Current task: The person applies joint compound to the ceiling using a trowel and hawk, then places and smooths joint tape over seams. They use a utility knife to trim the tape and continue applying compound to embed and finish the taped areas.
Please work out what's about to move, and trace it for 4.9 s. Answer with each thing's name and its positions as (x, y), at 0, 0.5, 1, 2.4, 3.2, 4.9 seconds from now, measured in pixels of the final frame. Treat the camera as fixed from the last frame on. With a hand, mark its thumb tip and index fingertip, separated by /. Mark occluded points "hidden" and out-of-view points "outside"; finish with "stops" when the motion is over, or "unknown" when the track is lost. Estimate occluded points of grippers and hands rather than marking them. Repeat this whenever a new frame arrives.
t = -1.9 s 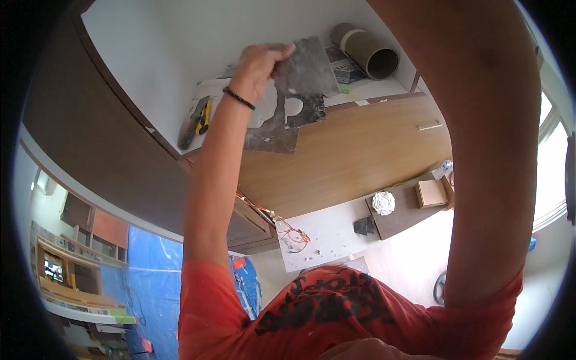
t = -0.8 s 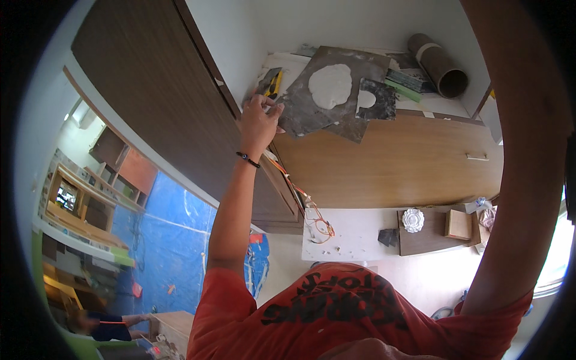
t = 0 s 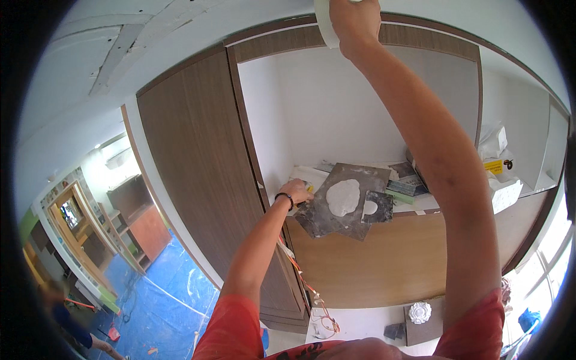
yellow utility knife: (309, 189) (263, 120) (265, 88) (289, 10) (291, 8) hidden
roll of white joint tape: (328, 20) (329, 31) (329, 28) (323, 22) (322, 23) (326, 32)
left hand: (308, 197)/(300, 196) (271, 142)/(253, 113) (279, 118)/(281, 105) (290, 15)/outside (303, 3)/outside (295, 6)/outside

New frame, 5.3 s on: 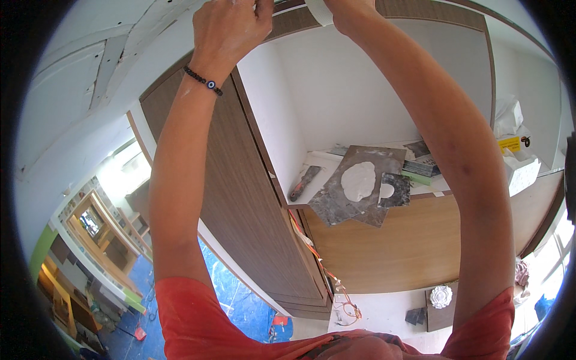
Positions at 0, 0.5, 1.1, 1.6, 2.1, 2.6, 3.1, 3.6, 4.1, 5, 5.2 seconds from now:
yellow utility knife: hidden (245, 8) (239, 8) outside (262, 66) (363, 180) (416, 143) (426, 149) (432, 166) (433, 178) (433, 178)
roll of white joint tape: (320, 9) (320, 9) (318, 8) (319, 5) (419, 81) (442, 177) (448, 179) (454, 177) stops
left hand: outside outside outside outside (247, 69)/(263, 37) (370, 192)/(362, 175) (420, 154)/(412, 151) (428, 155)/(419, 148) (430, 175)/(426, 167) (335, 195)/(322, 186) (305, 214)/(295, 209)
right hand: outside outside outside outside (418, 65)/(416, 47) (450, 188)/(442, 173) (458, 190)/(448, 179) (471, 189)/(458, 174) (458, 191)/(455, 172) (464, 203)/(466, 193) (445, 217)/(446, 210)

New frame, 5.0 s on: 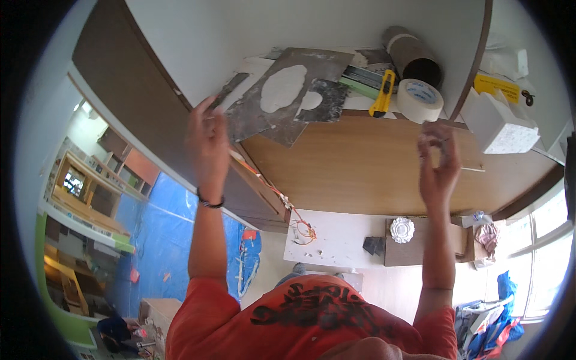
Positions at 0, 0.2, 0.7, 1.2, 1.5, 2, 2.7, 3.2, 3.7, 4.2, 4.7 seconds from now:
grey metal scraper plate: (246, 121) (246, 121) (243, 121) (243, 122) (208, 134) (157, 152) (198, 186) (130, 181) hidden hidden hidden
black scraper plate with compound: (322, 101) (322, 101) (322, 101) (332, 105) (330, 113) (328, 136) (287, 111) (283, 72) (273, 98) (248, 103) (238, 120)
left hand: (226, 109)/(215, 99) (210, 131)/(203, 126) (230, 125)/(240, 132) (239, 129)/(246, 126) (206, 142)/(211, 130) (166, 167)/(167, 162) (211, 201)/(216, 180) (149, 196)/(136, 175) unknown
right hand: (422, 138)/(427, 125) (392, 149)/(395, 140) (350, 121)/(355, 121) (348, 118)/(357, 109) (351, 134)/(357, 121) (356, 134)/(346, 120) (318, 122)/(317, 98) (300, 90)/(327, 69) (304, 90)/(310, 87) (271, 92)/(280, 86) (262, 106)/(258, 97)

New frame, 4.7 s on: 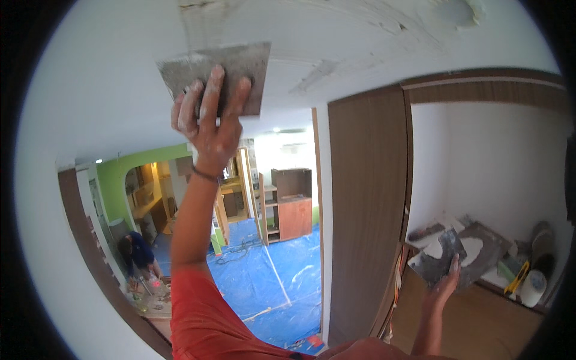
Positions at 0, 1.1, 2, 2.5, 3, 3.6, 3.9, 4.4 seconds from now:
grey metal scraper plate: (219, 79) (372, 207) (324, 31) (393, 256) (411, 246) (432, 253) stops
black scraper plate with compound: (437, 257) (459, 254) (440, 263) (417, 275) (484, 269) (485, 269) (479, 268) (479, 268)
left hand: (229, 101)/(244, 83) (362, 230)/(374, 212) (318, 43)/(344, 35) (374, 262)/(385, 252) (405, 249)/(413, 244) (431, 244)/(429, 231) (395, 191)/(399, 177) outside
right hand: (457, 256)/(452, 249) (476, 261)/(474, 257) (457, 267)/(458, 267) (435, 274)/(429, 269) (497, 273)/(496, 270) (497, 263)/(511, 259) (498, 244)/(509, 236) (445, 49)/(456, 31)

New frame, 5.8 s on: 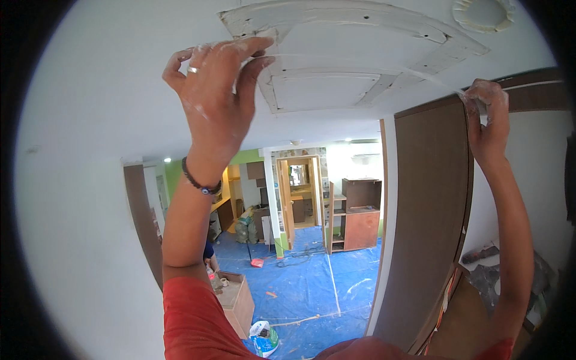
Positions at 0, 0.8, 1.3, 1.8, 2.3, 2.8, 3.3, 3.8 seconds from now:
strip of mesh joint tape: (369, 59) (325, 16) (326, 8) (314, 6) (385, 22) (373, 17) (355, 7) (359, 8)
left hand: (257, 58)/(264, 43) (222, 31)/(213, 17) (222, 31)/(209, 16) (224, 32)/(210, 15) (232, 27)/(205, 13) (235, 19)/(208, 2) (220, 27)/(187, 27) (214, 29)/(194, 31)
right hand: (472, 98)/(472, 91) (471, 65)/(483, 58) (476, 57)/(492, 54) (477, 53)/(494, 53) (480, 58)/(486, 51) (480, 59)/(486, 50) (473, 55)/(483, 56) (461, 49)/(467, 52)

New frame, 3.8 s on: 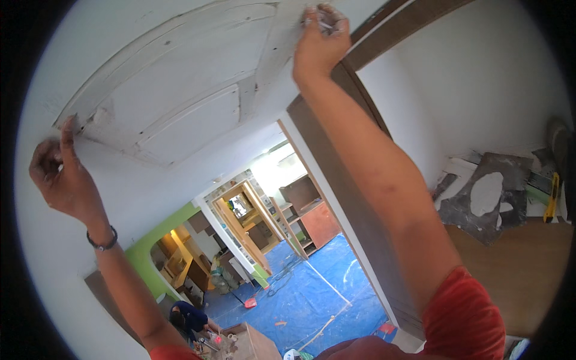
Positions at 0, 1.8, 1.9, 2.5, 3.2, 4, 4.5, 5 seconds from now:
left hand: (68, 129)/(56, 140) (89, 117)/(85, 111) (94, 112)/(86, 111) (103, 87)/(80, 101) (69, 111)/(53, 122) (64, 130)/(56, 133) (118, 102)/(67, 113) unknown
right hand: (308, 10)/(317, 10) (254, 11)/(335, 4) (255, 11)/(336, 4) (251, 10)/(334, 2) (258, 12)/(331, 4) (268, 17)/(319, 12) (277, 17)/(326, 11) (282, 16)/(332, 13)

